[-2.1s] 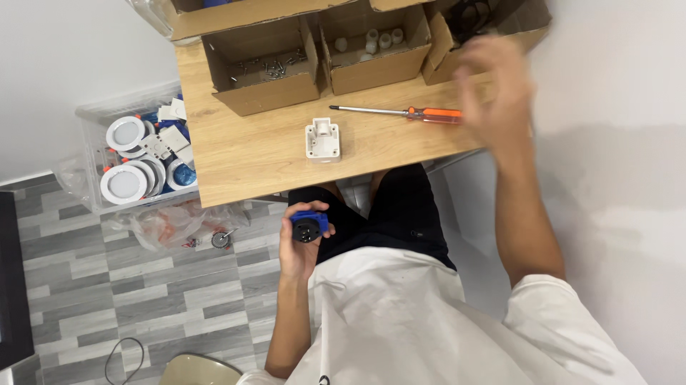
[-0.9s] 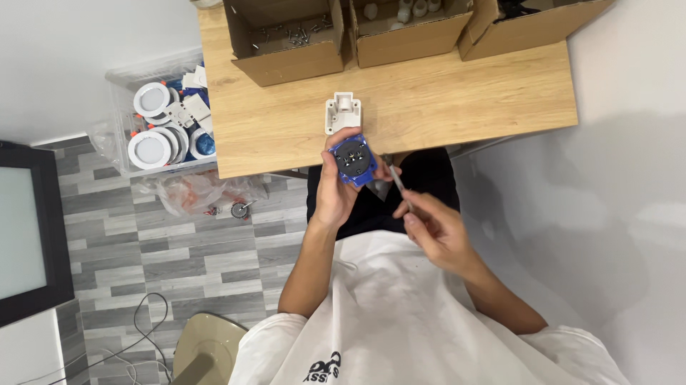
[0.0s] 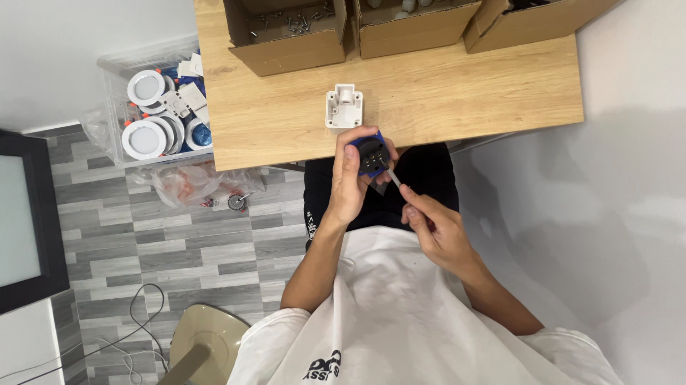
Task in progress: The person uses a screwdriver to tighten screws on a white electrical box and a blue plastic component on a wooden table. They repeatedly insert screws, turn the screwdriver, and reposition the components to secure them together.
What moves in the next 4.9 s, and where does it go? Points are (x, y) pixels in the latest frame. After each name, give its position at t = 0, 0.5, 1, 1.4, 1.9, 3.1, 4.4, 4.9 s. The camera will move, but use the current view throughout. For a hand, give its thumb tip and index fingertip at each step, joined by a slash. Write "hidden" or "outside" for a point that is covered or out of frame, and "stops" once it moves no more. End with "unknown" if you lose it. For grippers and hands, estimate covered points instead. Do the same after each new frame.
orange-handled screwdriver: (416, 205) (412, 212) (416, 223) (413, 222) (410, 222) (404, 228) (405, 236) (404, 237)
blue and black plastic socket: (371, 155) (374, 155) (372, 161) (364, 161) (355, 165) (359, 169) stops
left hand: (348, 147)/(374, 129) (349, 147)/(376, 130) (346, 151)/(372, 139) (338, 154)/(359, 142) (329, 156)/(352, 147) (331, 158)/(356, 155) (338, 167)/(364, 159) (333, 166)/(359, 159)
right hand: (413, 209)/(400, 187) (410, 212)/(399, 188) (416, 216)/(401, 193) (409, 213)/(394, 191) (407, 221)/(392, 200) (402, 223)/(383, 203) stops

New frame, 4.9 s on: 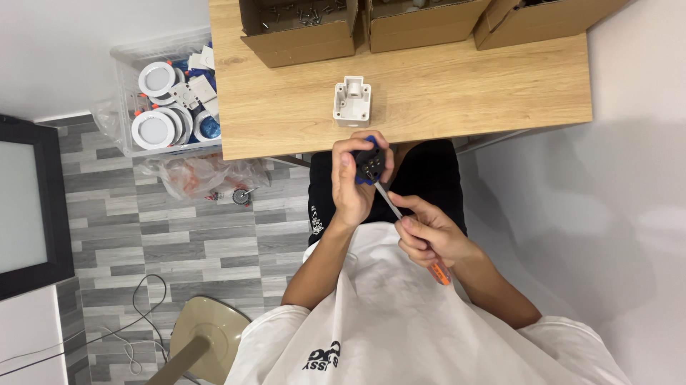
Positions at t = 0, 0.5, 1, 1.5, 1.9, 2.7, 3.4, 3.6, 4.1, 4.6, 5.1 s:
orange-handled screwdriver: (409, 229) (467, 158) (470, 98) stops
blue and black plastic socket: (370, 163) (321, 154) (345, 169) (362, 165) (378, 170) (389, 178) (393, 177) (391, 176) (389, 176) (389, 170) (388, 170)
left hand: (341, 155)/(367, 149) (300, 161)/(310, 135) (348, 187)/(340, 152) (364, 182)/(359, 131) (350, 162)/(376, 142) (361, 160)/(396, 162) (366, 161)/(391, 167) (366, 155)/(391, 160) (362, 163)/(394, 162) (381, 175)/(385, 146) (407, 185)/(387, 154)
right hand: (408, 221)/(388, 198) (449, 159)/(444, 141) (449, 96)/(447, 92) (442, 99)/(447, 90) (386, 192)/(390, 147) (402, 178)/(397, 156) (404, 184)/(405, 152) (392, 196)/(402, 151) (387, 193)/(395, 156) (404, 186)/(409, 149) (404, 176)/(404, 147)

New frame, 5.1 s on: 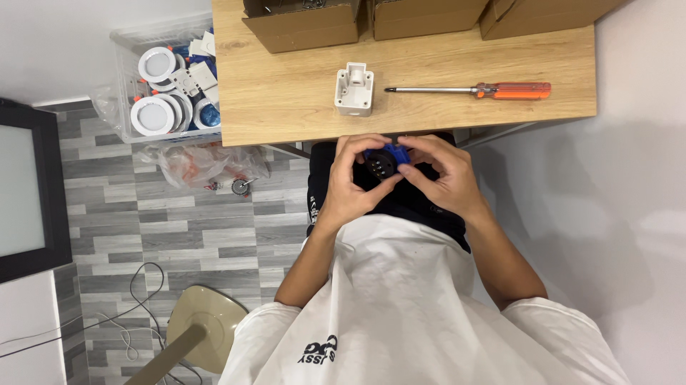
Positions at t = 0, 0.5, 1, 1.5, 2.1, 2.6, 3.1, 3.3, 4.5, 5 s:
blue and black plastic socket: (386, 160) (390, 154) (391, 153) (391, 153) (392, 153) (393, 160) (391, 156) (391, 154) outside hidden
left hand: (404, 177)/(385, 144) (371, 158)/(373, 133) (389, 171)/(379, 143) (381, 165)/(373, 130) (386, 172)/(384, 143) (393, 188)/(380, 140) (386, 175)/(382, 148) (385, 176)/(383, 170) outside (334, 54)/(327, 39)
right hand: (402, 167)/(403, 138) (408, 162)/(409, 138) (406, 161)/(405, 130) (400, 168)/(404, 141) (411, 162)/(408, 132) (396, 176)/(402, 143) (401, 172)/(405, 129) (402, 167)/(403, 133) (348, 112)/(354, 63) (350, 118)/(360, 59)

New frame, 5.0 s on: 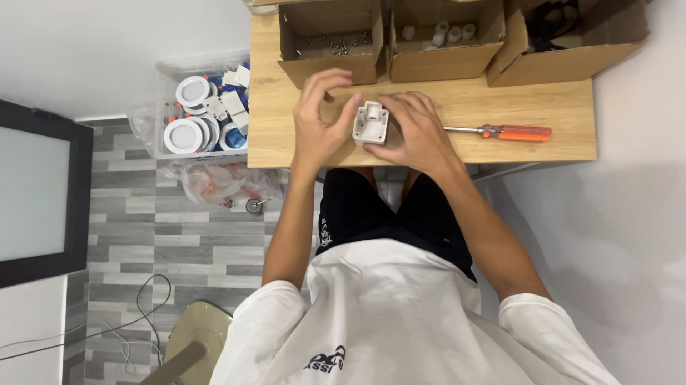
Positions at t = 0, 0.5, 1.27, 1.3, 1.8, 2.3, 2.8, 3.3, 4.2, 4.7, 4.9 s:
orange-handled screwdriver: (476, 130) (476, 130) (476, 130) (476, 130) (474, 127) (579, 173) (519, 139) (480, 122) (469, 126) (471, 123) (468, 130)
white electrical box: (371, 124) (379, 127) (374, 138) (374, 137) (381, 140) stops
left hand: (356, 97)/(351, 84) (399, 154)/(374, 93) (402, 155)/(377, 108) (402, 155)/(378, 110) (408, 156)/(379, 114) (410, 157)/(381, 114) (411, 165)/(378, 120) (409, 159)/(380, 122) stops
right hand: (366, 150)/(378, 100) (373, 150)/(390, 100) (389, 155)/(386, 112) (394, 159)/(389, 114) (449, 124)/(452, 123) (599, 127)/(591, 91) (478, 128)/(459, 130) (419, 135)/(421, 140) (410, 137)/(409, 148) (411, 133)/(411, 144) (408, 136)/(406, 146)

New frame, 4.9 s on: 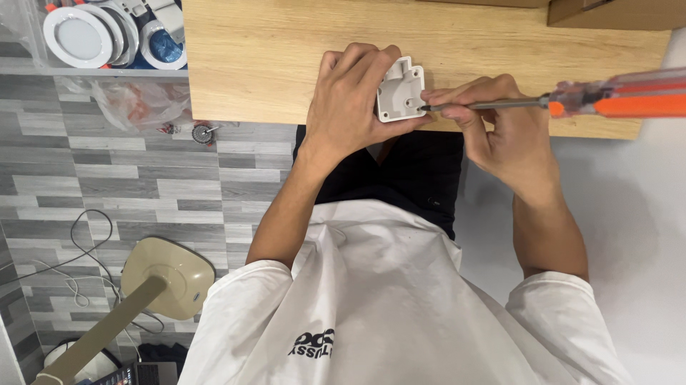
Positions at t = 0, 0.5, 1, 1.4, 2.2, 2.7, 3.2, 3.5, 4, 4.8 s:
orange-handled screwdriver: (543, 102) (544, 104) (546, 98) (547, 99) (542, 93) (544, 90) (533, 102) (535, 99) (532, 106) (565, 75)
right hand: (449, 98)/(434, 106) (447, 98)/(433, 106) (447, 96)/(434, 103) (451, 98)/(437, 105) (448, 100)/(451, 99) (446, 100)/(451, 98) (444, 101)/(447, 103) (445, 101)/(448, 101) (447, 100)/(448, 100) (459, 69)/(461, 71)

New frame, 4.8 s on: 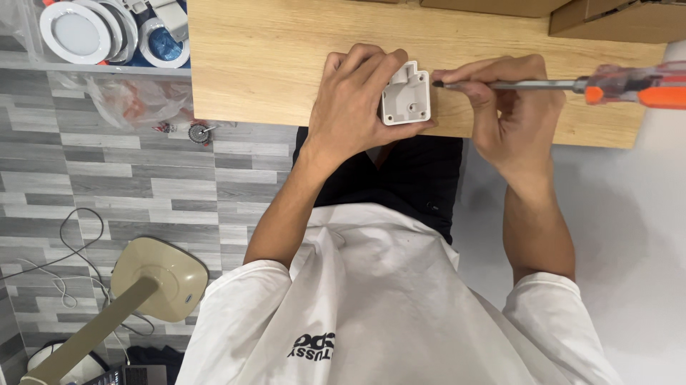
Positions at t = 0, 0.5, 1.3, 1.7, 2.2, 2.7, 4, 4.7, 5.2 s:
orange-handled screwdriver: (571, 84) (539, 74) (531, 59) (542, 65) (543, 79) (543, 62) (525, 69) (476, 63) (489, 67)
left hand: (436, 125)/(403, 64) (435, 125)/(405, 64) (436, 125)/(405, 61) (434, 125)/(405, 61) (433, 127)/(404, 63) (435, 127)/(404, 63) (432, 126)/(412, 56) (429, 121)/(409, 51) (416, 128)/(401, 57)
right hand: (466, 76)/(467, 77) (447, 64)/(455, 71) (442, 63)/(449, 66) (448, 64)/(453, 68) (448, 69)/(454, 74) (449, 64)/(456, 68) (566, 83)/(559, 86) (516, 72)/(513, 67) (476, 96)/(483, 76)

